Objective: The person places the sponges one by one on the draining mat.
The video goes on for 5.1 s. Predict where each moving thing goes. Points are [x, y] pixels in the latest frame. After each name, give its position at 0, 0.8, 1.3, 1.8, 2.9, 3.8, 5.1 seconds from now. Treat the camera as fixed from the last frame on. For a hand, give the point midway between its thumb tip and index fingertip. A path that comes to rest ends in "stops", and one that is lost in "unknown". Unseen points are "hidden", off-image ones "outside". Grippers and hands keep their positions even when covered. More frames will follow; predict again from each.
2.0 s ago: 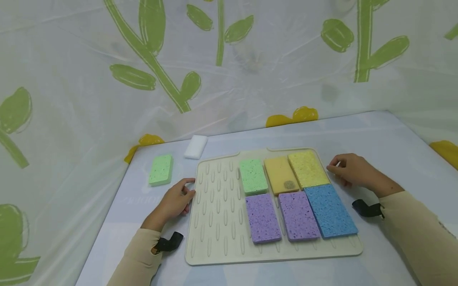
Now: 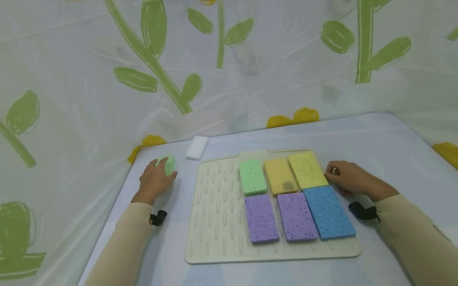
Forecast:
light green sponge: [167, 166] [164, 168] [166, 168] [187, 171] [208, 176] [212, 177] [216, 176]
left hand: [168, 166] [166, 170] [167, 171] [188, 175] [212, 181] [215, 186] [219, 187]

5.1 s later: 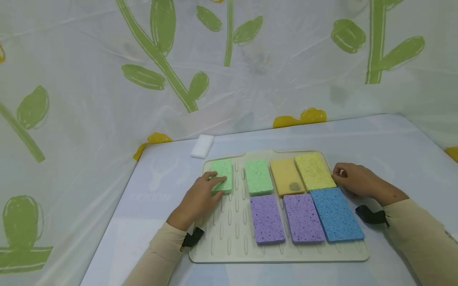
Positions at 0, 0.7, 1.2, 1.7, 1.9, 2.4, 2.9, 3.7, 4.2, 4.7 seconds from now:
left hand: [224, 186] [222, 183] [216, 172] [205, 162] [203, 160] [203, 155] [203, 151] [202, 152] [201, 156] [197, 161]

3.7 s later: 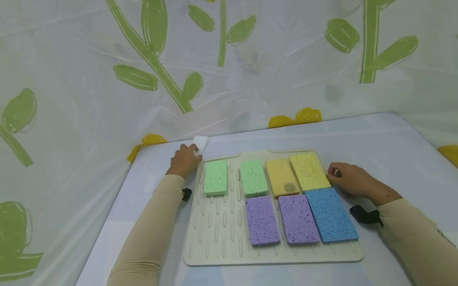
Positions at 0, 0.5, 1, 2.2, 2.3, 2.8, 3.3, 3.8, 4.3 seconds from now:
white sponge: [199, 145] [199, 148] [195, 154] [192, 170] [193, 171] [198, 184] [202, 197] [207, 210] hidden
left hand: [197, 153] [196, 157] [192, 163] [187, 175] [189, 178] [194, 192] [199, 205] [205, 215] unknown

